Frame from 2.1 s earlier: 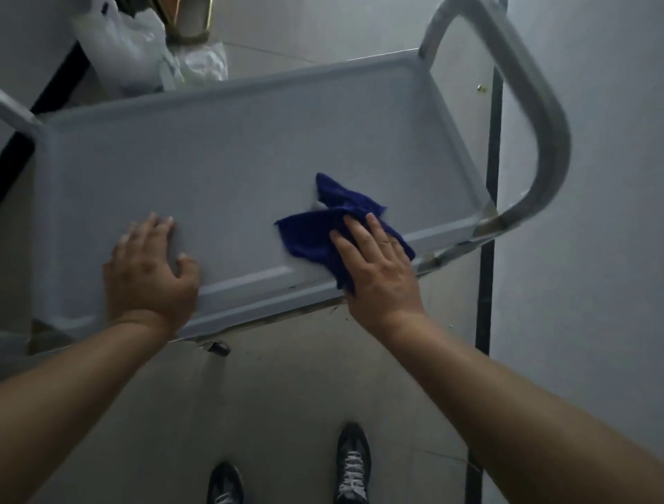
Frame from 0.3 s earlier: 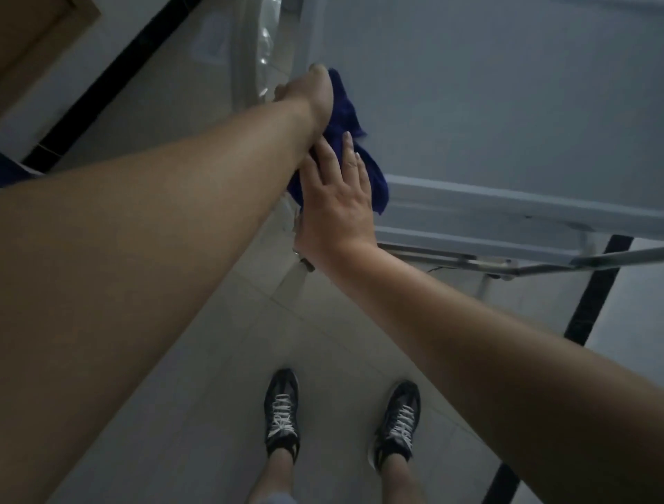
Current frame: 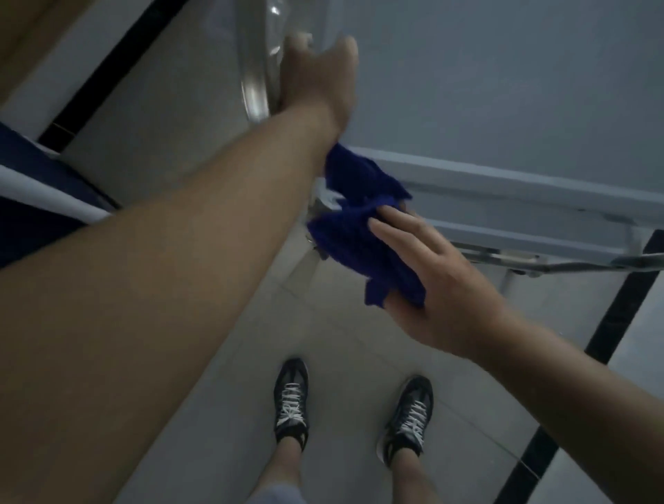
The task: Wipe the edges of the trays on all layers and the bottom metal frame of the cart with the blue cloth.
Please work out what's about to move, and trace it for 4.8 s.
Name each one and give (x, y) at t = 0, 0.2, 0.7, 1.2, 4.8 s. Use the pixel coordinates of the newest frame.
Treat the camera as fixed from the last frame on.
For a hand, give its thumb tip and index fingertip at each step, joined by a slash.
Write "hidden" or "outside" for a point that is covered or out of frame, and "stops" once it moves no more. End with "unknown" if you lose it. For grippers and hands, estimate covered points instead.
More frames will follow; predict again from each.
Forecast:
blue cloth: (361, 223) (440, 308) (433, 219) (418, 219) hidden
left hand: (347, 51)/(320, 35) (348, 71)/(342, 48) (358, 229)/(373, 211) (348, 160)/(320, 144) unknown
right hand: (386, 287)/(378, 226) (450, 298)/(447, 262) (415, 240)/(441, 196) (417, 253)/(421, 200) unknown

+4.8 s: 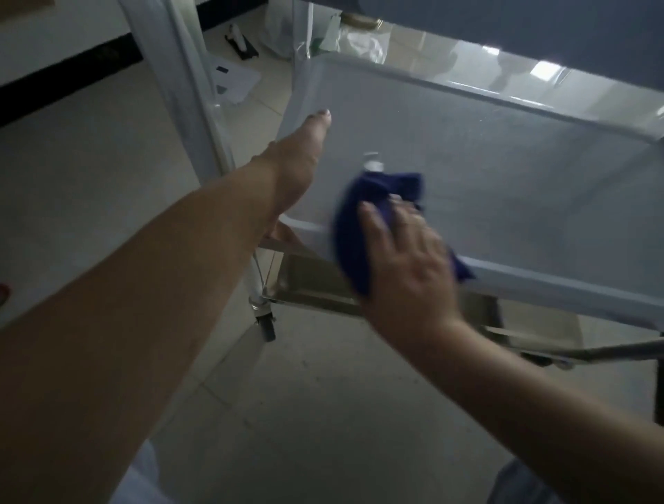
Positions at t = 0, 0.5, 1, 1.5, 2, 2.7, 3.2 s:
blue cloth: hidden (403, 224) outside (309, 249) (374, 318) (372, 337) (386, 337)

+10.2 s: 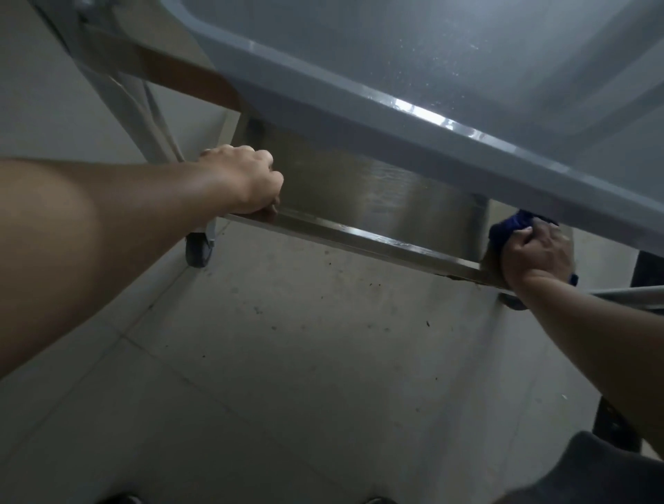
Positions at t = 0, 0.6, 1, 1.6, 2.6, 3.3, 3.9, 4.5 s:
blue cloth: (524, 237) (494, 242) (291, 186) (546, 249) (524, 252) (342, 219) (305, 215) (520, 188)
left hand: (275, 173)/(263, 177) (277, 170)/(261, 179) (264, 135)/(248, 147) (281, 153)/(263, 170) (276, 149)/(262, 164) (276, 151)/(268, 171) (308, 161)/(315, 190) unknown
right hand: (527, 231)/(528, 239) (469, 236)/(482, 238) (228, 206)/(238, 178) (526, 244)/(543, 246) (505, 295)/(528, 239) (296, 269)/(340, 199) (308, 209)/(316, 196) (611, 140)/(544, 101)

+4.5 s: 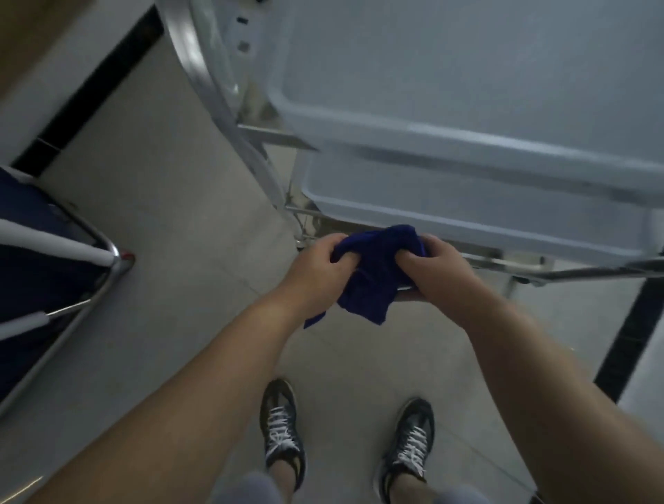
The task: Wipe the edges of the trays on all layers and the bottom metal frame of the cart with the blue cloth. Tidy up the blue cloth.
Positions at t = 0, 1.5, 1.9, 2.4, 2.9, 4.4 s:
blue cloth: (373, 270) outside (332, 112) (374, 143) (404, 210) outside
metal cart with gray trays: (477, 104) (477, 104) (477, 104) outside outside outside
left hand: (357, 247)/(368, 245) (365, 109)/(318, 112) (343, 85)/(331, 102) outside (234, 39)/(250, 132) outside
right hand: (397, 257)/(391, 246) outside (367, 75)/(388, 70) (430, 92)/(461, 89) (496, 186)/(526, 176) unknown

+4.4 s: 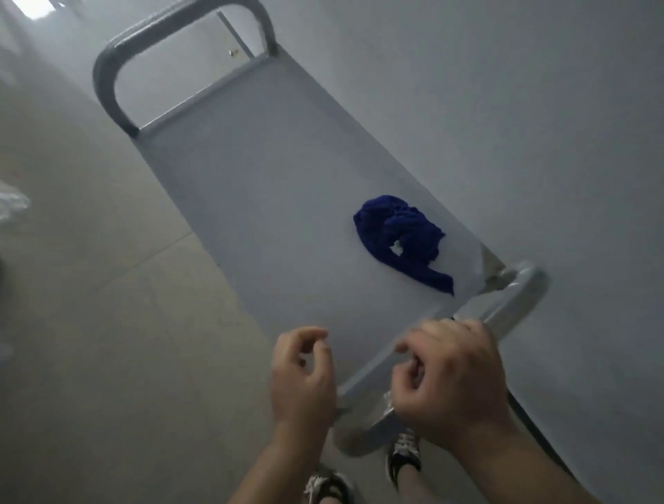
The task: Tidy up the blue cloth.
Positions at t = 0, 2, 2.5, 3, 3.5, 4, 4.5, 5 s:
blue cloth: (400, 237) (400, 237) (430, 181) (299, 86) (422, 263) (280, 74) (273, 229) (404, 251)
metal cart with gray trays: (311, 223) (323, 149) (341, 187) stops
right hand: (408, 365)/(407, 366) (420, 270)/(412, 265) (392, 116)/(424, 145) (248, 44)/(278, 42) (394, 189)/(411, 230) (245, 28)/(271, 34) (236, 167)/(265, 172) (375, 176)/(398, 204)

